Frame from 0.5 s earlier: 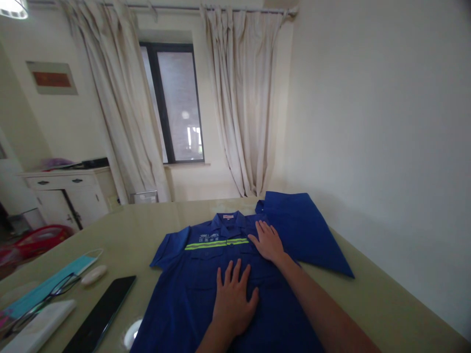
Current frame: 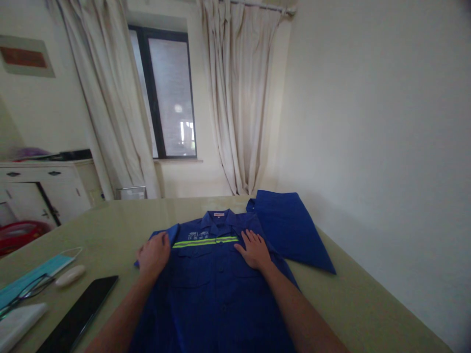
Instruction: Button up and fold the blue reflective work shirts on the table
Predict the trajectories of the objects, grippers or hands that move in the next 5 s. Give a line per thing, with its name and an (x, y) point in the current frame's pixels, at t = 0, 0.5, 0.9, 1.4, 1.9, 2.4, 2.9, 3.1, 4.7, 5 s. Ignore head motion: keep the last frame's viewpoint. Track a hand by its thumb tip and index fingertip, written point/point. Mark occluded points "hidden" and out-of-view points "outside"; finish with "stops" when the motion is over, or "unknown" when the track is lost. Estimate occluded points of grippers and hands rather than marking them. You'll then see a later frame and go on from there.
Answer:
left hand: (169, 237)/(169, 238) (161, 235)/(156, 239) (199, 238)/(194, 231) (200, 247)/(193, 236) stops

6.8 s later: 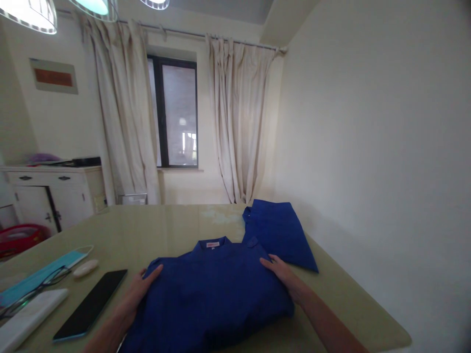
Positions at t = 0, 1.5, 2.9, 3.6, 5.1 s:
blue work shirt with reflective stripe: (215, 294) (270, 233) stops
left hand: (165, 263)/(158, 266) (233, 264)/(234, 260) (240, 259)/(240, 265) (238, 260)/(238, 265) (237, 262)/(238, 265)
right hand: (260, 258)/(261, 255) (296, 251)/(288, 250) (239, 256)/(237, 241) (239, 260)/(236, 247) (241, 263)/(237, 250)

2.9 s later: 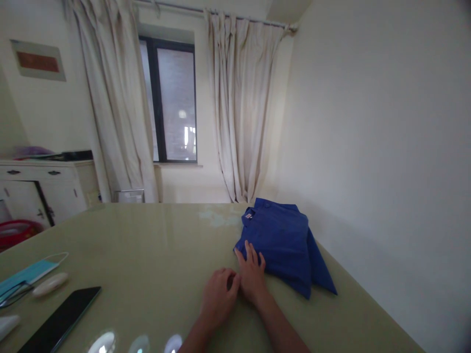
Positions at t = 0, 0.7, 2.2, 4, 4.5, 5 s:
blue work shirt with reflective stripe: (277, 243) (276, 245) (276, 245) (267, 240) (233, 267) (248, 265)
plain folded blue work garment: (316, 260) (316, 260) (316, 260) (316, 260) (281, 258) (275, 244)
left hand: (239, 275)/(238, 281) (235, 275)/(236, 280) (234, 277)/(236, 280) (226, 269)/(232, 274) (203, 256)/(206, 252) (219, 269)/(221, 264)
right hand: (237, 268)/(236, 249) (238, 273)/(234, 255) (240, 277)/(235, 260) (252, 258)/(250, 258) (252, 250)/(251, 247) (277, 247)/(292, 245)

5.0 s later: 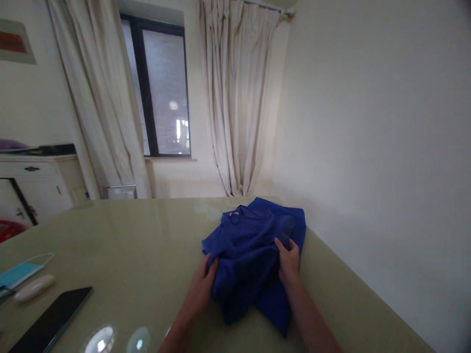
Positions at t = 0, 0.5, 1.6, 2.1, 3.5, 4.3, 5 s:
blue work shirt with reflective stripe: (247, 257) (235, 257) (212, 246) (206, 252) (210, 272) (218, 265) (209, 245)
left hand: (217, 262)/(219, 257) (212, 259)/(214, 248) (180, 247)/(177, 235) (162, 239)/(163, 236) (193, 327)/(218, 284) (190, 300)/(199, 266) (176, 252)/(177, 248)
right hand: (275, 238)/(288, 236) (249, 248)/(248, 235) (233, 279)/(228, 261) (268, 255)/(260, 256) (243, 264)/(242, 249) (261, 246)/(257, 249) (251, 231)/(244, 229)

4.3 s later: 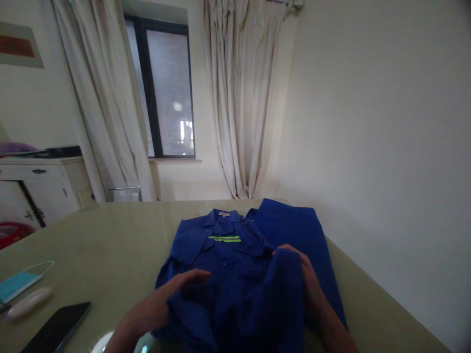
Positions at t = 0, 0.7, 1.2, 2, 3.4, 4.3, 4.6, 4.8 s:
blue work shirt with reflective stripe: (228, 279) (217, 255) (221, 303) (210, 260) (208, 265) (209, 266) stops
left hand: (197, 320)/(207, 279) (181, 263)/(183, 258) outside (202, 264)/(201, 253) (219, 274)/(218, 282) (215, 272)/(212, 273) (212, 274)/(211, 264) (209, 275)/(209, 266)
right hand: (276, 259)/(271, 262) (264, 240)/(255, 237) outside (213, 298)/(210, 287) (217, 290)/(216, 297) (215, 309)/(203, 295) (217, 285)/(216, 283) (217, 282)/(217, 271)

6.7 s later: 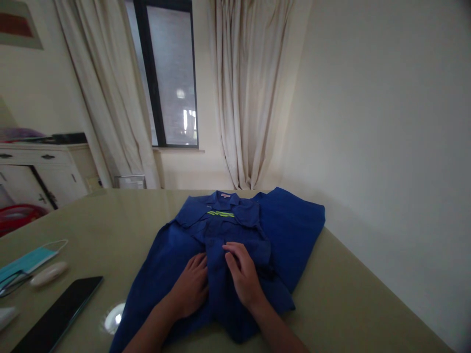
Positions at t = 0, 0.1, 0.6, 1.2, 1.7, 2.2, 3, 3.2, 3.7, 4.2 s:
blue work shirt with reflective stripe: (213, 260) (213, 262) (213, 273) (215, 268) (215, 270) (216, 270) (215, 277) (214, 278) (208, 282) (211, 269)
left hand: (208, 280)/(222, 270) (211, 278)/(219, 265) (211, 263)/(208, 277) (221, 252)/(218, 257) (222, 251)/(217, 255) (224, 252)/(221, 254) (205, 256)/(208, 247) (203, 264)/(206, 248) (196, 281)/(204, 275) (212, 246)/(213, 251)
right hand: (229, 253)/(223, 247) (215, 268)/(214, 252) (219, 281)/(215, 268) (223, 266)/(219, 267) (224, 266)/(221, 262) (227, 259)/(223, 263) (223, 271)/(222, 254) (222, 280)/(224, 259) (214, 263)/(212, 261) (214, 257)/(211, 260)

